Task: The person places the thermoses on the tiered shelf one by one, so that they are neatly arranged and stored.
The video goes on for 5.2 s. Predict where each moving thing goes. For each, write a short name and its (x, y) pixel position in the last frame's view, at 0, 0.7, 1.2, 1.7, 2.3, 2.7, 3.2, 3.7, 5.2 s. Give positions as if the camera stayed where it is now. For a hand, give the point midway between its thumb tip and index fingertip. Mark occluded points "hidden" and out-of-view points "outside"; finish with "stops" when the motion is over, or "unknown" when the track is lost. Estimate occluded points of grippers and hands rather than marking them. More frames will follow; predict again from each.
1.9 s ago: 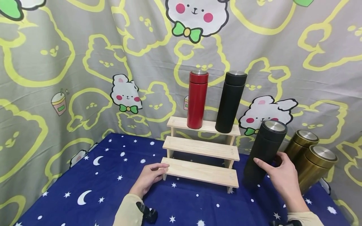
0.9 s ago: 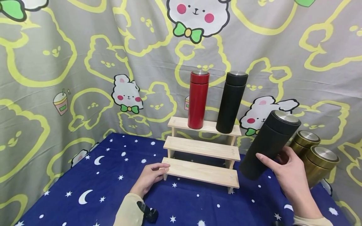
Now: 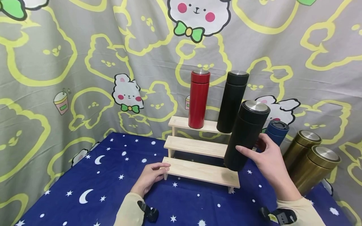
black thermos: (245, 136) (226, 129) (216, 122) (202, 121) (193, 120) stops
right hand: (245, 140) (226, 132) (216, 126) (203, 124) (193, 124) (194, 124) (194, 125) (197, 126) (236, 144)

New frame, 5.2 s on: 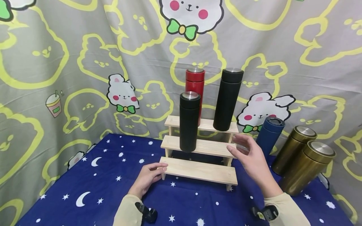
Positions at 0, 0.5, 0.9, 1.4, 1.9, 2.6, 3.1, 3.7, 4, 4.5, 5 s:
gold thermos: (308, 168) (308, 168) (308, 168) (308, 168) (308, 168) (308, 168) (308, 168) (306, 167) (305, 169) (296, 166) (288, 161)
right hand: (233, 142) (251, 154) (273, 165) (304, 182) (321, 184) (315, 173) (301, 173) (298, 173) (298, 174) (292, 172) (287, 166)

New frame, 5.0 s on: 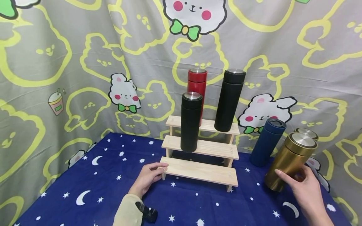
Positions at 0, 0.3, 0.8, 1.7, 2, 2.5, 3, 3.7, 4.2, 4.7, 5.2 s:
gold thermos: (290, 162) (283, 157) (272, 147) (254, 134) (245, 131) (233, 125) (228, 126) stops
right hand: (288, 168) (280, 163) (271, 153) (253, 139) (244, 135) (234, 129) (230, 129) (230, 131) (238, 136) (246, 143) (255, 151)

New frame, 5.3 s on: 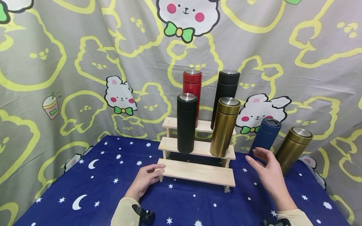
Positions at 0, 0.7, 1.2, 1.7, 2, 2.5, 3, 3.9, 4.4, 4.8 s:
blue thermos: (265, 138) (265, 138) (265, 138) (265, 138) (265, 138) (263, 140) (263, 140) (253, 148) (253, 154) (253, 157)
right hand: (254, 152) (271, 155) (270, 152) (270, 148) (267, 147) (266, 144) (267, 146) (261, 153) (260, 159) (262, 162)

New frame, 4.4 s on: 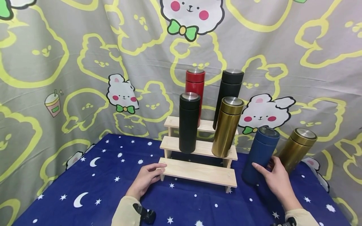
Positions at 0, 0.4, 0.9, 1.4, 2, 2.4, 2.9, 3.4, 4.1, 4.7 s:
blue thermos: (260, 156) (262, 159) (259, 161) (251, 160) (231, 157) (215, 154) (199, 155) (189, 151) (184, 150) (183, 151)
right hand: (263, 160) (265, 163) (261, 166) (251, 166) (231, 161) (216, 158) (200, 159) (189, 156) (184, 155) (184, 155)

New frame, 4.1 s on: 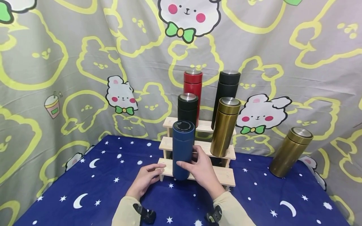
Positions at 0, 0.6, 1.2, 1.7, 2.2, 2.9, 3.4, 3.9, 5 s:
right hand: (183, 155) (183, 155) (184, 155) (188, 158) (197, 163) (218, 172) (243, 170) (269, 170) (295, 160)

